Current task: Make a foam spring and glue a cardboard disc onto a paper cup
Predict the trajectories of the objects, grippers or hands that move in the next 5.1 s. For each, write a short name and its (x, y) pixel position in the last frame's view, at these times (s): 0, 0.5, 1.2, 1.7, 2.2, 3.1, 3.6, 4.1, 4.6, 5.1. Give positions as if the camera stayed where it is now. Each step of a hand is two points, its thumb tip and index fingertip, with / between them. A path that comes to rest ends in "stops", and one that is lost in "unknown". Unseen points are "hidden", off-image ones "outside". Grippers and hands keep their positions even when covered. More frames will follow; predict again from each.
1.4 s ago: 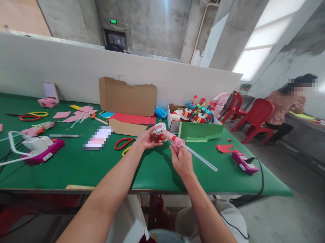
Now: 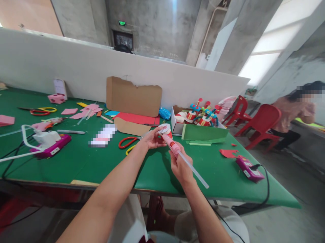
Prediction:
red and white paper cup: (165, 131) (165, 131) (164, 131) (165, 132) (165, 130) (175, 134) (175, 136) (176, 135) (171, 134) (158, 136)
pink hot glue gun: (173, 145) (171, 145) (175, 145) (181, 144) (191, 137) (185, 135) (188, 134) (190, 134) (187, 132) (199, 134)
left hand: (162, 127)/(166, 133) (162, 127)/(166, 132) (162, 127)/(166, 133) (161, 126)/(168, 134) (161, 124)/(168, 131) (168, 136)/(177, 131) (171, 138)/(178, 136) (170, 129)/(162, 121) (170, 131)/(166, 127) (153, 135)/(162, 121)
right hand: (171, 151)/(173, 142) (170, 151)/(170, 141) (174, 149)/(175, 141) (178, 149)/(178, 142) (188, 142)/(186, 141) (185, 127)/(178, 129) unknown

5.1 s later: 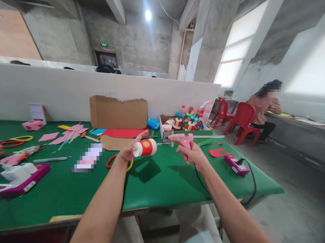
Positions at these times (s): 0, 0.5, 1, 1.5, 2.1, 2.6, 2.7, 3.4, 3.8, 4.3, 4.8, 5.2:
pink hot glue gun: (183, 140) (179, 145) (177, 145) (176, 145) (176, 145) (176, 145) (176, 145) (176, 146) (175, 147) (174, 148) (173, 149) (173, 151)
right hand: (178, 144)/(180, 146) (176, 148)/(177, 156) (175, 147)/(177, 158) (174, 148)/(177, 158) (173, 147)/(178, 158) (174, 147)/(178, 158) (174, 147)/(179, 158) (174, 148)/(179, 159) (174, 151)/(179, 160) (172, 152)/(171, 153) (172, 153)/(169, 149) (172, 155)/(171, 155)

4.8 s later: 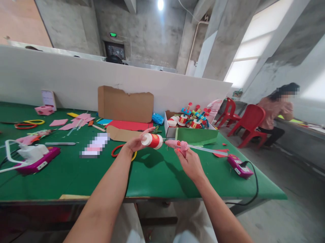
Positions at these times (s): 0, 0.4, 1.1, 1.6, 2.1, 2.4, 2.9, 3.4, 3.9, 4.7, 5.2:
pink hot glue gun: (178, 145) (178, 147) (177, 149) (176, 150) (175, 152) (175, 153) (175, 153) (173, 154) (172, 156) (170, 157) (168, 158)
right hand: (176, 149)/(174, 145) (176, 150)/(175, 151) (175, 153)/(174, 151) (174, 154)/(173, 153) (174, 156)/(174, 157) (173, 156)/(173, 156) (173, 157)/(173, 157) (172, 158)/(173, 160) (171, 160)/(173, 162) (170, 161)/(172, 163) (168, 162)/(171, 164)

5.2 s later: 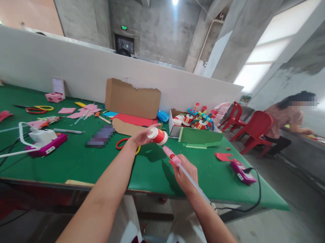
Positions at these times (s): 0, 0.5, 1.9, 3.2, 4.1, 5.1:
pink hot glue gun: (172, 157) (174, 156) (176, 154) (177, 153) stops
right hand: (173, 160)/(174, 163) (174, 159)/(176, 162) (176, 158)/(178, 161) (177, 157)/(178, 160) stops

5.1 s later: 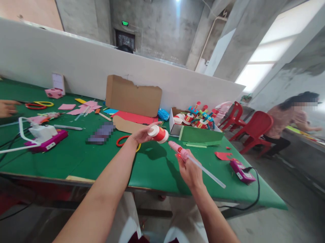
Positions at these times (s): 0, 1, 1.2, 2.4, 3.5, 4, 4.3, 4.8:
red and white paper cup: (158, 134) (158, 130) (156, 125) (160, 126) (162, 128) (155, 126) (156, 129) (155, 131)
pink hot glue gun: (180, 150) (194, 143) (186, 139) (192, 142) (192, 142) (183, 146) (183, 147) (190, 137)
left hand: (153, 130)/(162, 122) (153, 126)/(159, 120) (152, 122)/(155, 119) (159, 125)/(159, 123) (162, 128)/(158, 116) (153, 123)/(155, 115) (153, 127)/(156, 117) (151, 130)/(157, 119)
right hand: (178, 154)/(179, 158) (189, 145)/(186, 151) (184, 136)/(181, 141) (162, 126)/(173, 122) (165, 129)/(173, 120) (187, 154)/(190, 156) (186, 154)/(186, 154) (190, 135)/(183, 140)

